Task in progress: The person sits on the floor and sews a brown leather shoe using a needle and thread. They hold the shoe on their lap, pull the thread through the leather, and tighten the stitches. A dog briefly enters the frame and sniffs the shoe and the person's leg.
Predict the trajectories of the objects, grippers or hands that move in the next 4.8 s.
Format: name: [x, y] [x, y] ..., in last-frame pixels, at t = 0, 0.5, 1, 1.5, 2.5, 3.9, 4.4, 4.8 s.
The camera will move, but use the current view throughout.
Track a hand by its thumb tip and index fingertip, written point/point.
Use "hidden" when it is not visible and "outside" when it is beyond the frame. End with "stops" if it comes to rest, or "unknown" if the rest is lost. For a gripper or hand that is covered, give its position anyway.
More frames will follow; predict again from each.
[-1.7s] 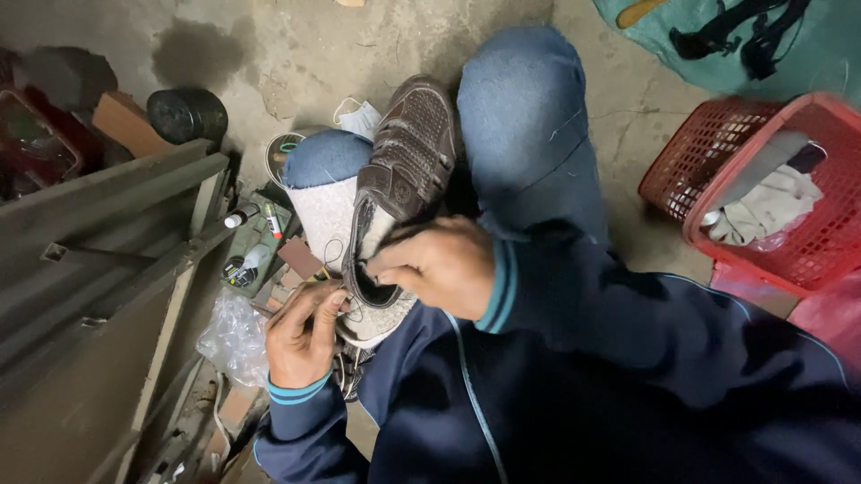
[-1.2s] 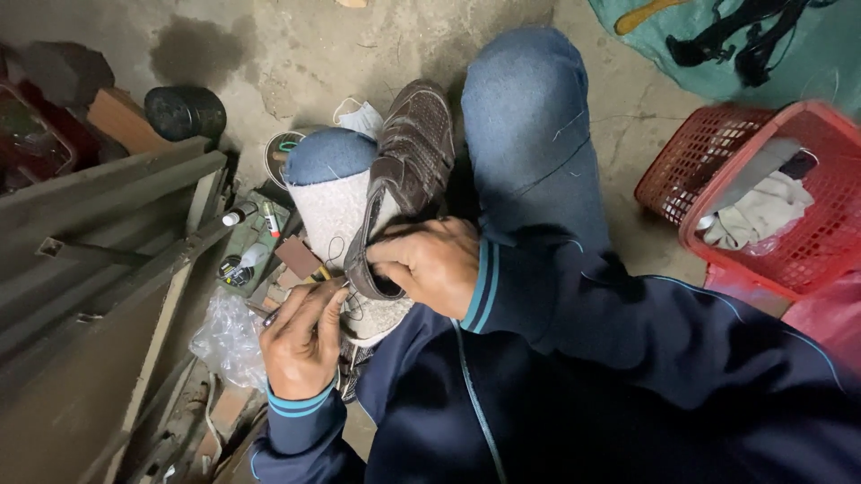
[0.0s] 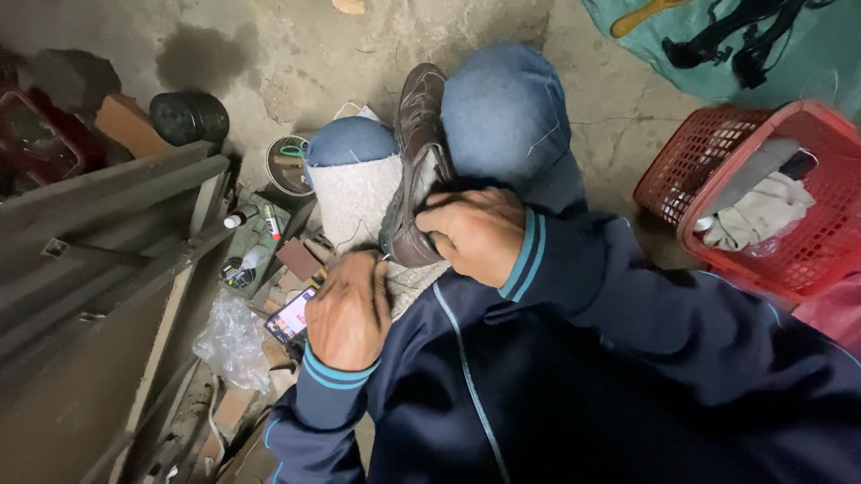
brown leather shoe: [418, 168] [424, 168] [411, 174] [429, 171] [464, 218] [469, 193] [454, 195] [450, 242]
dark sewing thread: [363, 229] [370, 222] [362, 267] [367, 242] [362, 236] [357, 229] [356, 230] [345, 232]
left hand: [387, 256]/[375, 277] [406, 261]/[370, 288] [355, 314]/[310, 335] [404, 289]/[380, 310] [361, 299]/[358, 265] [365, 263]/[367, 243] [357, 283]/[357, 260] [342, 284]/[347, 257]
right hand: [437, 233]/[418, 228] [436, 234]/[421, 240] [441, 242]/[437, 232] [521, 184]/[559, 194] [388, 322]/[358, 300] [399, 287]/[384, 257] [395, 292]/[385, 284] [398, 318]/[356, 297]

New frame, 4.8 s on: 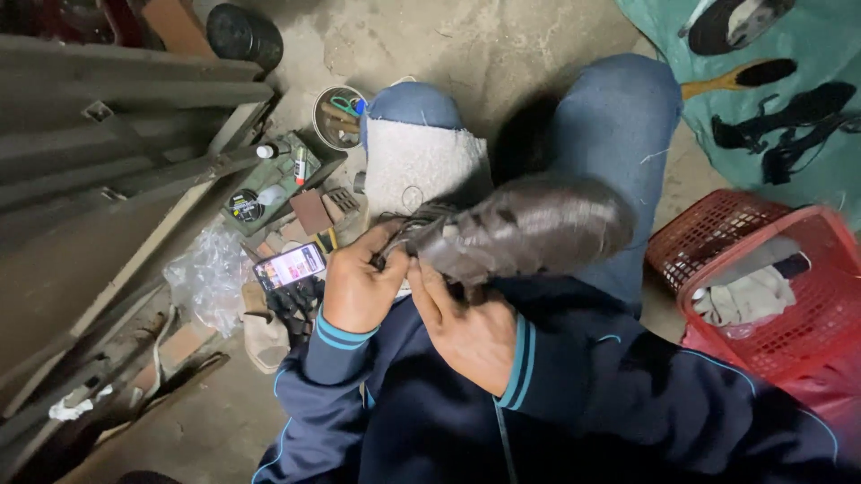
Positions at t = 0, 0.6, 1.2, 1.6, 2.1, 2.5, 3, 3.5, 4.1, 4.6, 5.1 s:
brown leather shoe: [511, 234] [529, 207] [529, 197] [531, 202] [540, 211] [538, 205] [544, 204] [514, 196] [497, 168] [486, 137] [488, 127]
stitching awl: hidden hidden hidden hidden hidden hidden hidden hidden [386, 252] [408, 258] [422, 307]
dark sewing thread: [412, 196] [413, 195] [412, 198] [413, 198] [421, 197] [420, 198] [425, 202] [425, 218] [425, 236] [416, 210] [414, 229]
left hand: [390, 247]/[399, 223] [389, 235]/[404, 236] [395, 234]/[401, 236] [399, 232]/[399, 245] [404, 238]/[410, 226] [405, 236]/[405, 237] [425, 247]/[420, 255] [422, 274]/[415, 231] [398, 241]/[406, 239] [431, 252]/[424, 273] [438, 271]/[420, 310]
right hand: [441, 294]/[412, 260] [444, 274]/[433, 261] [452, 269]/[442, 268] [440, 268]/[439, 273] [448, 276]/[443, 272] [446, 276]/[443, 268] [461, 273]/[441, 249] [458, 295]/[463, 306] [458, 246]/[467, 221] [458, 239]/[467, 235] [455, 229]/[472, 231]

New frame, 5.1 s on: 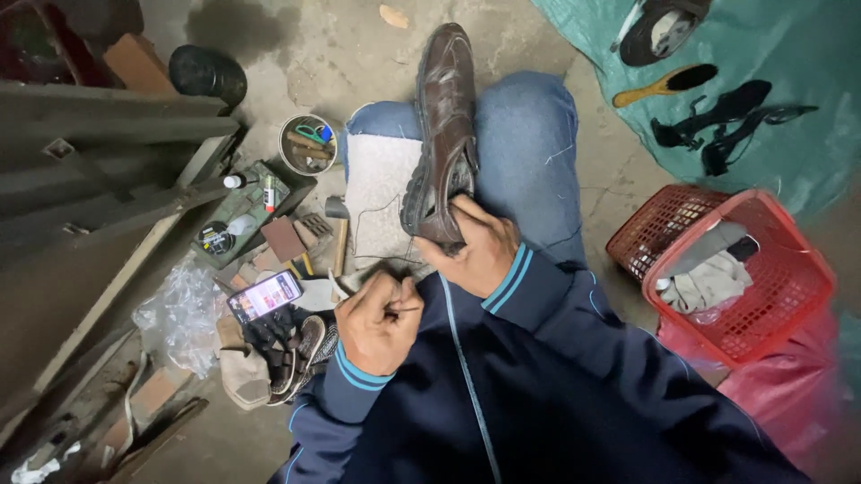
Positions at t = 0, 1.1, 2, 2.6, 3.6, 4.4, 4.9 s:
brown leather shoe: [444, 137] [450, 151] [449, 164] stops
stitching awl: [396, 311] [378, 248] [56, 448] [308, 275] hidden hidden hidden
dark sewing thread: [381, 235] [402, 242] [368, 274] [392, 236] [542, 150] [545, 174] [534, 180]
left hand: [408, 274]/[394, 314] [389, 219]/[376, 220] [74, 413]/[102, 430] [339, 275]/[319, 245] [421, 250]/[429, 228] [461, 244]/[476, 236] [416, 240]/[428, 256]
right hand: [421, 233]/[438, 234] [434, 229]/[448, 201] [517, 273]/[507, 269] [530, 182]/[535, 145] [666, 110]/[652, 131] [624, 94]/[626, 113] [653, 112]/[682, 86]

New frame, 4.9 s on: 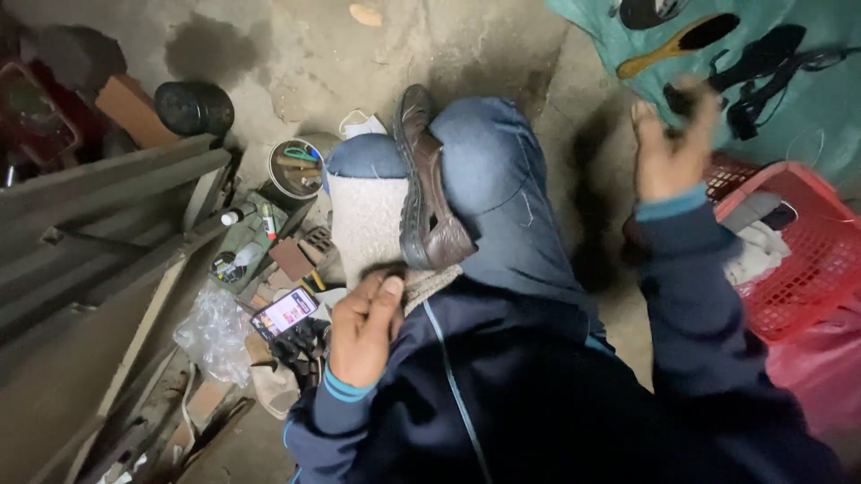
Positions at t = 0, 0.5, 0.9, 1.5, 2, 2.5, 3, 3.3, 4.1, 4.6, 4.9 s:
brown leather shoe: [426, 181] [379, 172] [284, 263] [300, 222] [352, 173] [338, 204] [318, 211] [317, 207] [368, 193] [388, 192] [366, 188]
left hand: [391, 285]/[407, 296] [315, 293]/[356, 255] [293, 316]/[326, 274] [314, 279]/[336, 251] [319, 260]/[341, 234] [325, 245]/[347, 223] [331, 249]/[354, 230] [334, 250]/[356, 232] [341, 266]/[368, 247] [347, 265]/[388, 270] [334, 251]/[368, 257]
right hand: [643, 112]/[674, 82] [391, 350]/[381, 348] [384, 459]/[384, 467] [378, 422]/[371, 428] [378, 387]/[365, 380] [387, 405]/[361, 392] [369, 433]/[357, 355] [379, 407]/[360, 346] [401, 330]/[362, 309] [407, 330]/[393, 305] [385, 338]/[384, 307]

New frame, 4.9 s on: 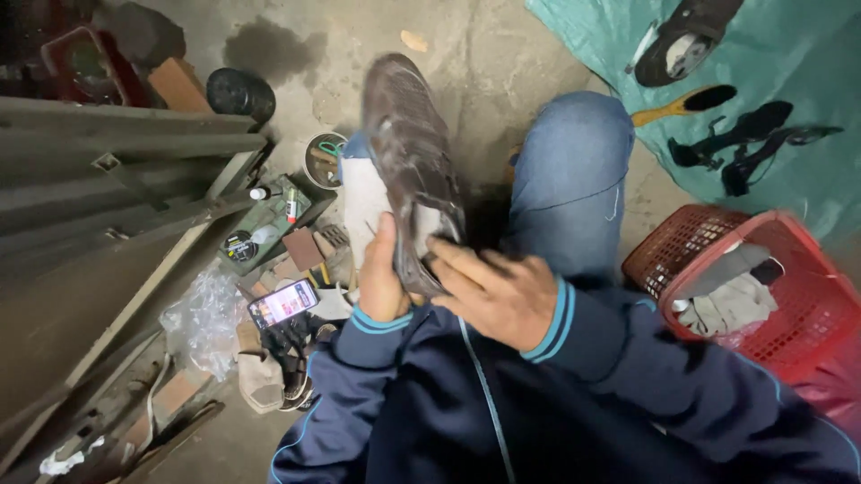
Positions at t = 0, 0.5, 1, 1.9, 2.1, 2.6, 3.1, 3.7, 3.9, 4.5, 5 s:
brown leather shoe: [413, 175] [350, 145] [320, 152] [447, 111] [483, 136] [482, 161] [476, 172] stops
stitching awl: [374, 235] hidden hidden [375, 195] [396, 234] [424, 270] [406, 235] [438, 235] [439, 236] [431, 238] [425, 235]
left hand: [387, 214]/[411, 232] [322, 197]/[354, 179] [304, 208]/[321, 182] [384, 173]/[418, 150] [425, 209]/[436, 158] [433, 257]/[441, 220] [414, 271]/[404, 222] [428, 271]/[436, 236] [428, 273]/[436, 239] [422, 277]/[434, 239] [414, 268]/[435, 222]
right hand: [434, 288]/[437, 258] [508, 200]/[522, 157] [531, 145]/[536, 108] [454, 254]/[494, 253] [504, 257]/[486, 222] [487, 258]/[485, 225] [473, 246]/[469, 223] [473, 239]/[472, 218] [473, 239]/[473, 216] [467, 237]/[467, 213] [456, 237]/[461, 212]

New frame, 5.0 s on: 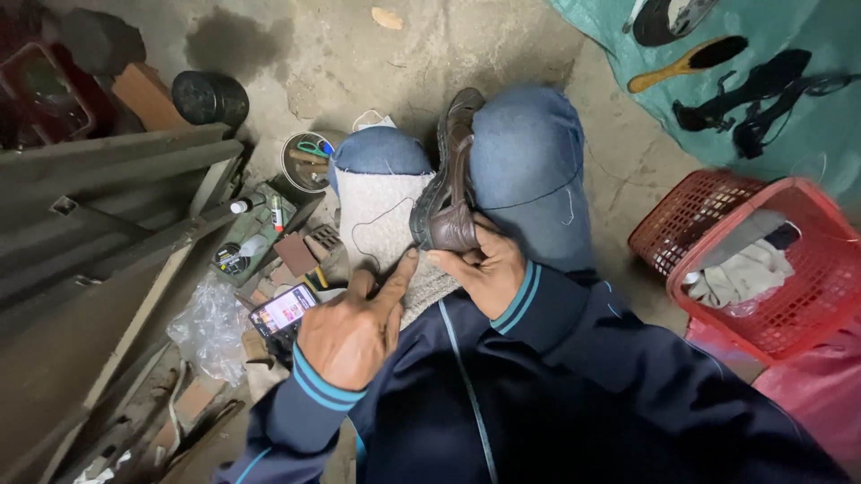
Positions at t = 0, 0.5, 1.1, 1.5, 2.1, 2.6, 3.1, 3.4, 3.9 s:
brown leather shoe: [448, 181] [449, 189] [465, 201] [444, 206] [444, 214] [438, 217] [439, 216] [438, 217] [430, 220]
stitching awl: [400, 265] [411, 261] [383, 267] [357, 273] [381, 258] stops
dark sewing thread: [374, 221] [374, 221] [382, 231] [354, 241] [551, 189] [544, 189] stops
left hand: [392, 300]/[409, 251] [403, 292]/[430, 245] [388, 278]/[387, 281] [361, 279]/[364, 283] [380, 263]/[370, 267] [375, 255]/[384, 255] [393, 253]/[377, 265] [396, 260]/[378, 261] [396, 258]/[365, 271]
right hand: [435, 259]/[438, 233] [437, 261]/[440, 240] [470, 270]/[473, 258] [485, 274]/[478, 277] [451, 244]/[441, 236] [450, 244]/[441, 248] [441, 248]/[431, 245] [445, 249]/[441, 257] [434, 253]/[422, 245]

